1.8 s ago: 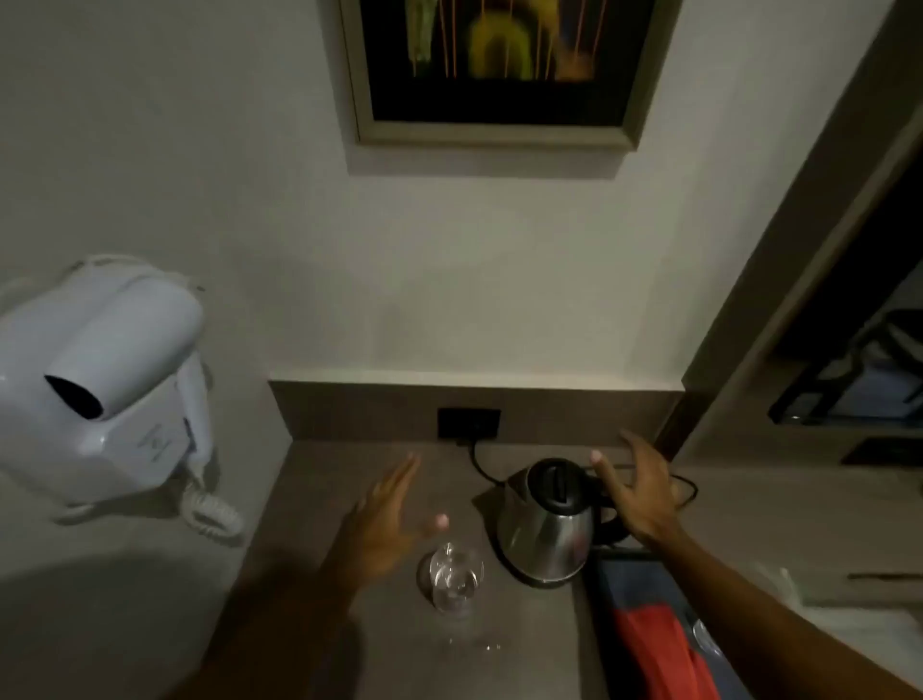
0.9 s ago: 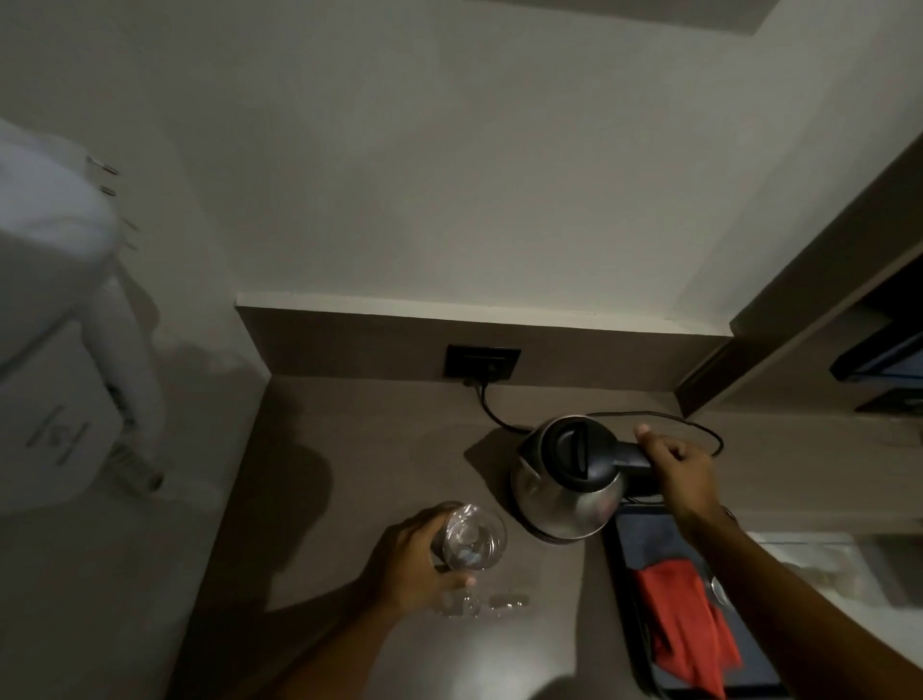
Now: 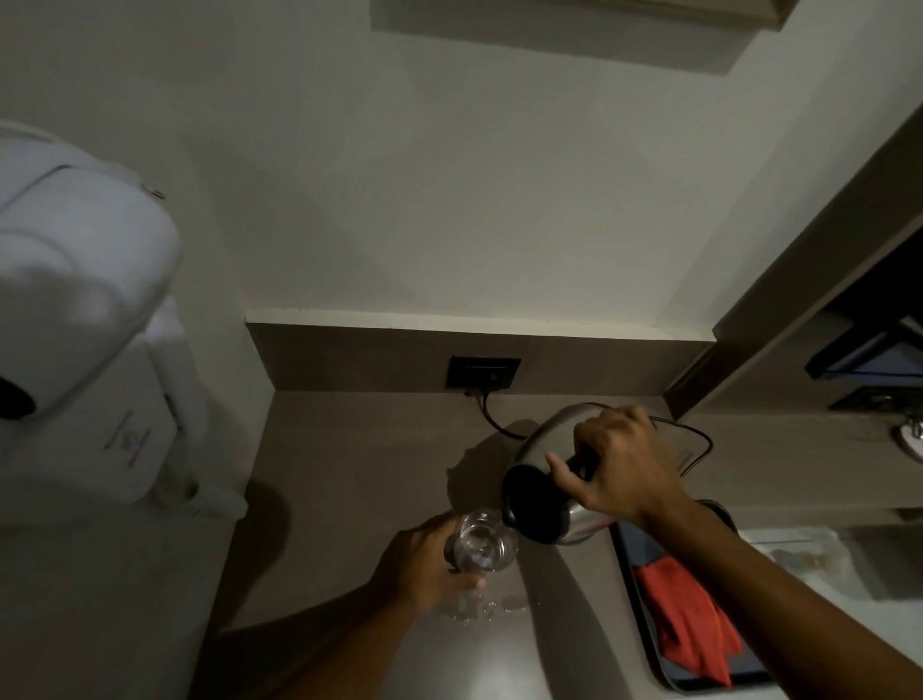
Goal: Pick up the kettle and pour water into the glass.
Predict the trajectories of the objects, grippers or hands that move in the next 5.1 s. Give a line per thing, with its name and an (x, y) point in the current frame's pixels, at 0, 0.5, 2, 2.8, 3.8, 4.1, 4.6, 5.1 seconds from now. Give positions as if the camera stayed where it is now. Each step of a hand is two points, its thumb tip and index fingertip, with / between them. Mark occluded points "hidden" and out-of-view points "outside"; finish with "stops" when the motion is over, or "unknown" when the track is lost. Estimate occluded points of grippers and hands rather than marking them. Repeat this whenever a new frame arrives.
stainless steel kettle with black lid and handle: (562, 476) (568, 479) (592, 491) (596, 492) (593, 490) (592, 489) (581, 501) (579, 479)
right hand: (552, 450)/(588, 464) (537, 458)/(581, 472) (522, 443)/(572, 461) (514, 440)/(569, 458) (499, 436)/(549, 451) (498, 435)/(550, 453) (568, 432)/(605, 463) (651, 427)/(639, 449)

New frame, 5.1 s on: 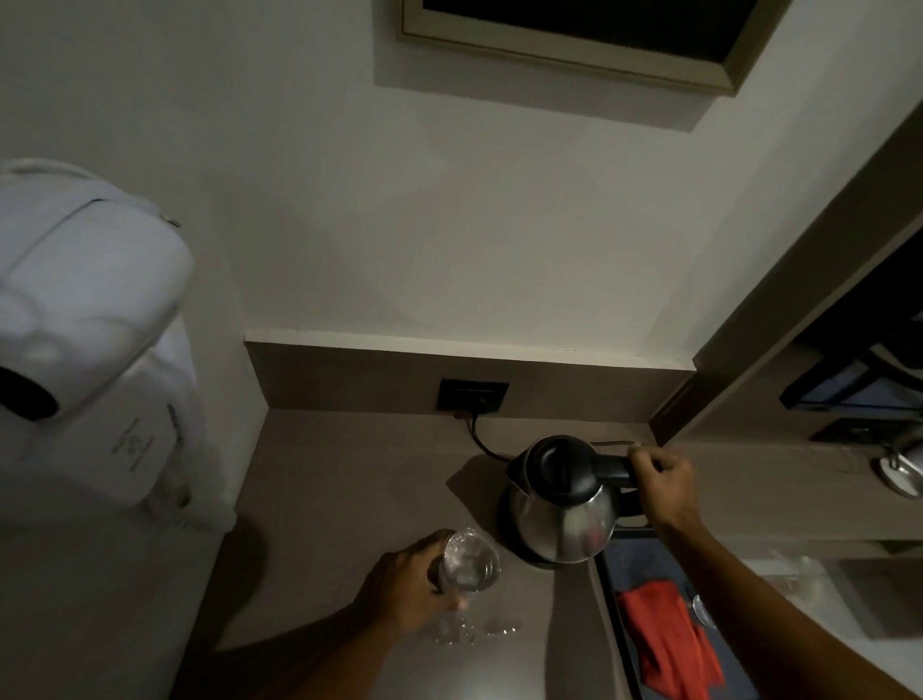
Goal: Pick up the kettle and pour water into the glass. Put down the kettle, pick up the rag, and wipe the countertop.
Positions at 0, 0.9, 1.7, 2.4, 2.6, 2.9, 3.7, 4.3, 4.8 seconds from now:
red rag: (669, 638) (669, 638) (653, 607) (510, 613) (445, 638) (404, 624) (412, 647) (498, 629) (447, 647)
left hand: (470, 608)/(458, 528) (473, 609)/(458, 528) (405, 623)/(378, 553) (377, 636)/(368, 578) (364, 637)/(367, 578) (347, 641)/(364, 578) (347, 645)/(365, 585) (349, 642)/(356, 585) (353, 641)/(358, 582)
right hand: (630, 451)/(617, 472) (646, 449)/(632, 480) (645, 650)/(653, 597) (498, 667)/(512, 624) (424, 693)/(439, 655) (391, 696)/(402, 632) (388, 660)/(410, 653) (510, 645)/(506, 634) (449, 682)/(429, 661)

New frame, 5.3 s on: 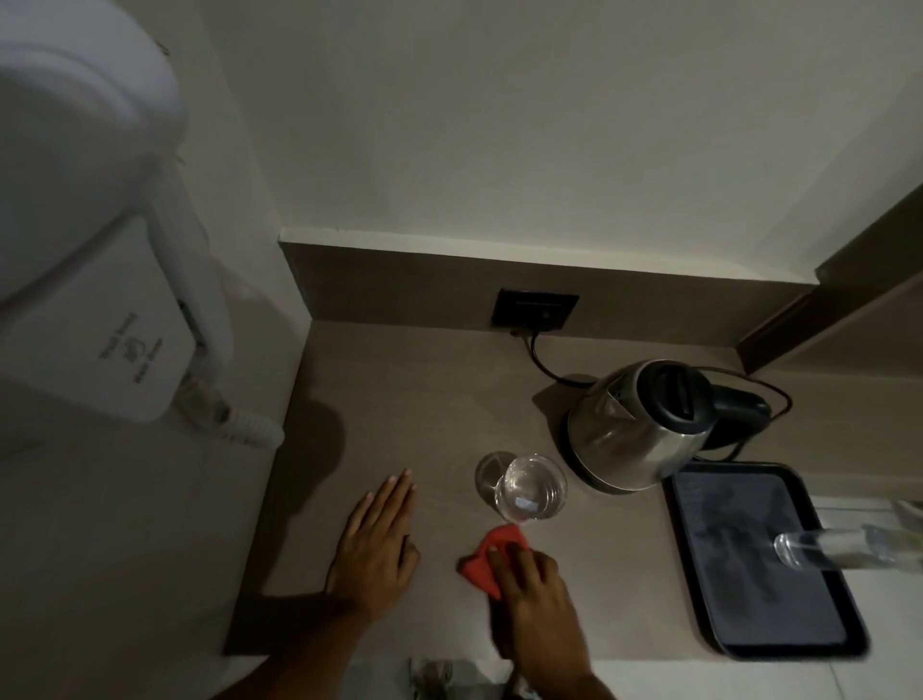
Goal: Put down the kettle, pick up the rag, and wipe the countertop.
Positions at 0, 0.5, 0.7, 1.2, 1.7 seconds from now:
red rag: (495, 560) (585, 541) (493, 566) (520, 567) (708, 513)
left hand: (408, 546)/(410, 495) (409, 547)/(410, 496) (411, 547)/(410, 496) (413, 544)/(410, 494) (456, 556)/(417, 485)
right hand: (501, 624)/(494, 567) (560, 592)/(579, 544) (465, 635)/(487, 571) (520, 625)/(518, 567) (708, 566)/(717, 507)

